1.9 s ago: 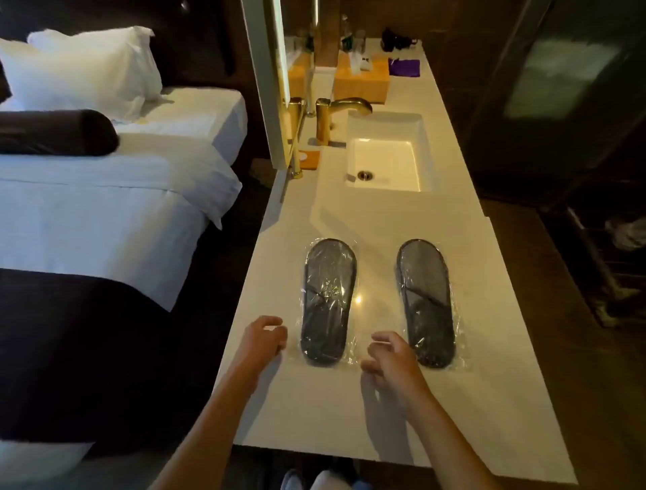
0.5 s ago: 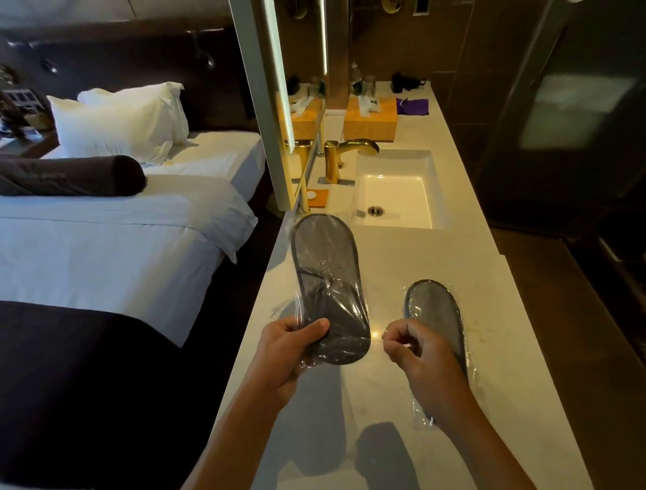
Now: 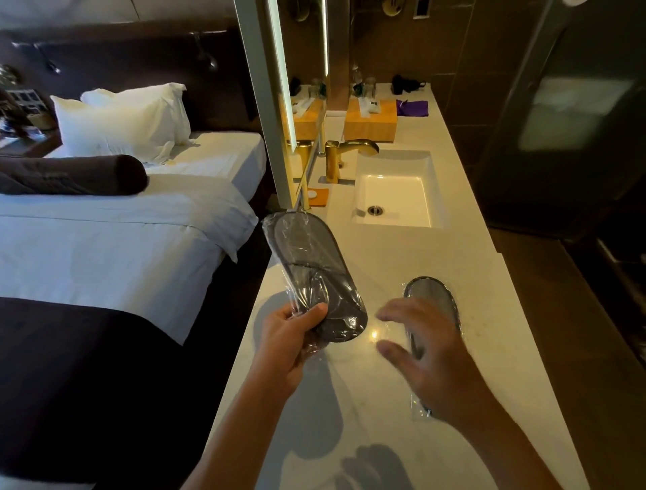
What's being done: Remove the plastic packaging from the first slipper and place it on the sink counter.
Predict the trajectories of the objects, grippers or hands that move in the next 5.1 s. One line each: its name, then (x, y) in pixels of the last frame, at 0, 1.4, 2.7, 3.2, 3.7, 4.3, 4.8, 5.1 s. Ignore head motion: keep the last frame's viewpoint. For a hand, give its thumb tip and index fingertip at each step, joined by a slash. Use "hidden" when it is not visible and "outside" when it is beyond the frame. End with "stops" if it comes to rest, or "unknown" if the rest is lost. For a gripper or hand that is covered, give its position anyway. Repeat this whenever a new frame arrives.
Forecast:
grey hotel slipper: (317, 276) (345, 293) (366, 302) (362, 304) (355, 334) (333, 358) (329, 377) (343, 368)
clear plastic wrapper: (315, 278) (339, 285) (346, 258) (349, 250) (340, 255) stops
left hand: (325, 310)/(324, 307) (320, 277)/(325, 282) (328, 252)/(342, 259) (332, 243)/(341, 249) (318, 237)/(318, 250) (310, 366)/(312, 344) (309, 374)/(305, 362) (306, 363)/(293, 343)
right hand: (374, 346)/(373, 317) (370, 345)/(376, 338) (367, 321)/(374, 310) (362, 325)/(369, 322) (354, 362)/(364, 355) (338, 376)/(347, 369) (344, 388)/(356, 369) (381, 365)/(378, 366)

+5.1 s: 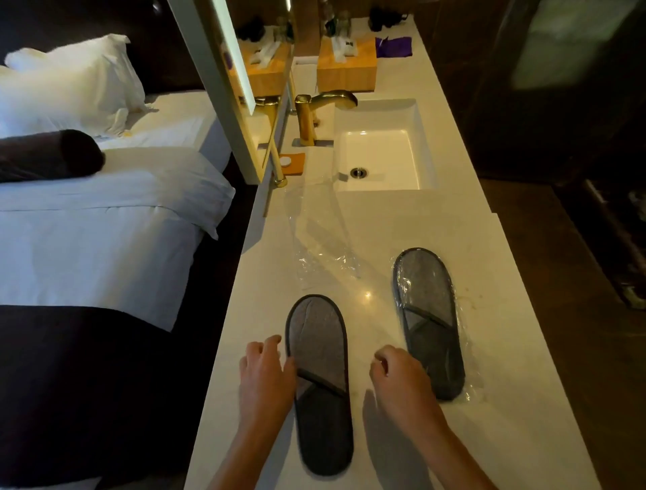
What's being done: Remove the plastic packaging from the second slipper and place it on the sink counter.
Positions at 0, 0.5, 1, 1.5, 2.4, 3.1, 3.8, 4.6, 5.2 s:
grey hotel slipper: (429, 322) (427, 322) (399, 307) (345, 259) (314, 258) (319, 250) (351, 248) (413, 285) (426, 287)
clear plastic wrapper: (432, 324) (428, 326) (403, 311) (347, 263) (314, 261) (319, 254) (350, 246) (399, 247) (411, 231)
left hand: (292, 358)/(276, 337) (411, 334)/(405, 328) (396, 322)/(401, 318) (338, 273)/(344, 268) (314, 268)/(317, 264) (318, 261)/(319, 259) (349, 261)/(348, 258) (382, 208)/(382, 217) (399, 187)/(399, 194)
right hand: (372, 356)/(369, 357) (472, 345)/(471, 334) (450, 346)/(451, 321) (403, 310)/(405, 311) (412, 318)/(414, 306) (376, 330)/(369, 324) (380, 310)/(379, 293) (427, 345)/(429, 335) (437, 304)/(435, 296)

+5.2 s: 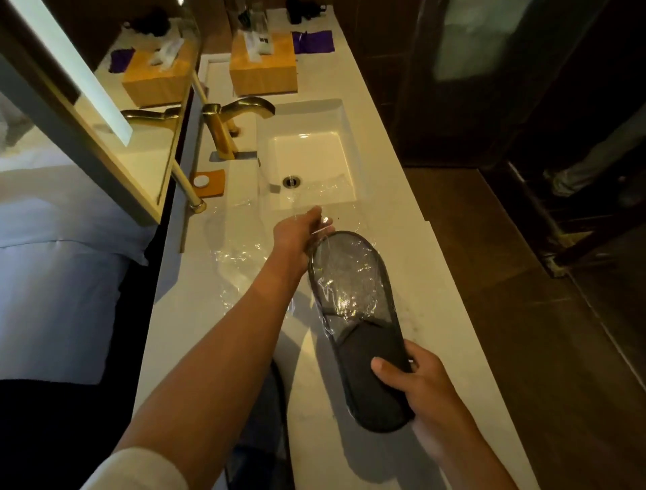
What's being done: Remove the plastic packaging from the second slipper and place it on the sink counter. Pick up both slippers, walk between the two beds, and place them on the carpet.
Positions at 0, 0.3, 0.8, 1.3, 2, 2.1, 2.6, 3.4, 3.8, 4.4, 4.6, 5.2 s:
grey hotel slipper: (360, 329) (361, 313) (382, 382) (386, 432) (227, 477) outside outside outside hidden hidden hidden hidden
clear plastic wrapper: (341, 261) (344, 246) (347, 247) (343, 263) (343, 263) (343, 263) hidden hidden hidden hidden hidden hidden
left hand: (323, 212)/(325, 220) (325, 234)/(330, 240) (327, 237)/(326, 247) (353, 387)/(354, 382) (197, 477)/(167, 419) outside/(76, 470) outside unknown
right hand: (369, 359)/(370, 340) (368, 341)/(370, 327) (390, 417)/(389, 397) (393, 474)/(394, 444) (250, 437)/(254, 408) (182, 469)/(184, 440) outside outside unknown

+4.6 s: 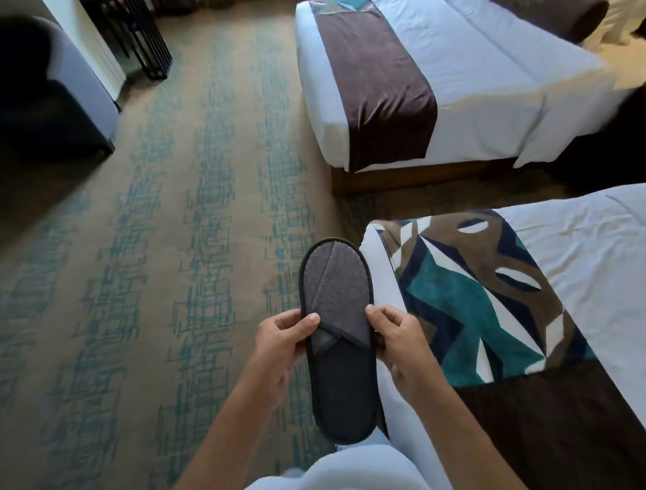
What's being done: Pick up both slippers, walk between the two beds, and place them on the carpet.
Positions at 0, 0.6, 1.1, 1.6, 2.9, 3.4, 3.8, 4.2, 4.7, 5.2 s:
grey hotel slipper: (339, 339) (340, 137) (409, 71) (500, 57) (525, 191) (511, 215) (500, 220) (500, 219) (503, 220) (506, 221)
grey hotel slipper: hidden hidden hidden hidden hidden hidden hidden hidden (501, 215) (484, 227)
left hand: (318, 320)/(325, 318) (328, 129)/(332, 131) (406, 66)/(408, 69) (502, 51)/(502, 55) (525, 187)/(525, 188) (510, 213)/(510, 211) (501, 211)/(504, 221) (503, 217)/(505, 224) (497, 221)/(500, 221) (477, 225)/(476, 226)
right hand: (366, 307)/(354, 319) (361, 131)/(357, 132) (431, 78)/(425, 81) (521, 66)/(520, 78) (535, 195)/(537, 199) (519, 218)/(525, 224) (506, 219)/(511, 228) (503, 220)/(504, 224) (506, 221)/(506, 222) (511, 222)/(517, 222)

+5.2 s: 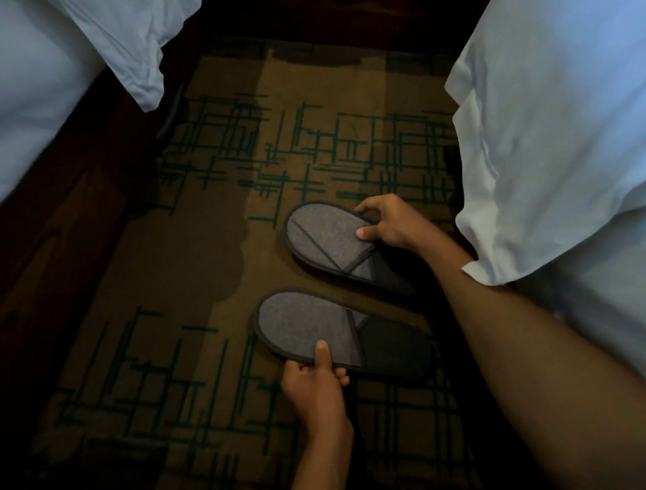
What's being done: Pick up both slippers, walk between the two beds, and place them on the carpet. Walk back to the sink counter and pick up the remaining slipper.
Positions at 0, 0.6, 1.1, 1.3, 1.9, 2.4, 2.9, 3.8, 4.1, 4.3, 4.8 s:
grey hotel slipper: (348, 251) (329, 268) (328, 271) (328, 270) (327, 270) (337, 260) (337, 260) hidden hidden hidden hidden
left hand: (318, 342)/(318, 347) (328, 347)/(337, 364) (328, 346)/(339, 366) (325, 346)/(332, 366) (321, 350)/(317, 366) (276, 335)/(272, 350) unknown
right hand: (355, 235)/(354, 215) (336, 258)/(337, 238) (336, 260)/(341, 240) (337, 261)/(341, 242) (332, 270)/(335, 239) (358, 248)/(364, 237) unknown

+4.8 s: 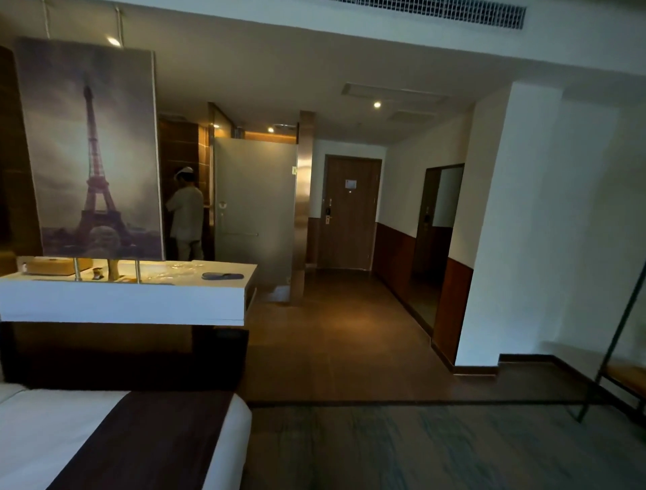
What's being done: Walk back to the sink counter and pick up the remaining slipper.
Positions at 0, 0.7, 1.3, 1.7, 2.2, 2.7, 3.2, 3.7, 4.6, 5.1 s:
grey hotel slipper: (222, 276) (222, 276) (222, 276) (222, 276) (222, 276) (222, 276) (222, 276) (222, 276) (229, 275) (233, 268)

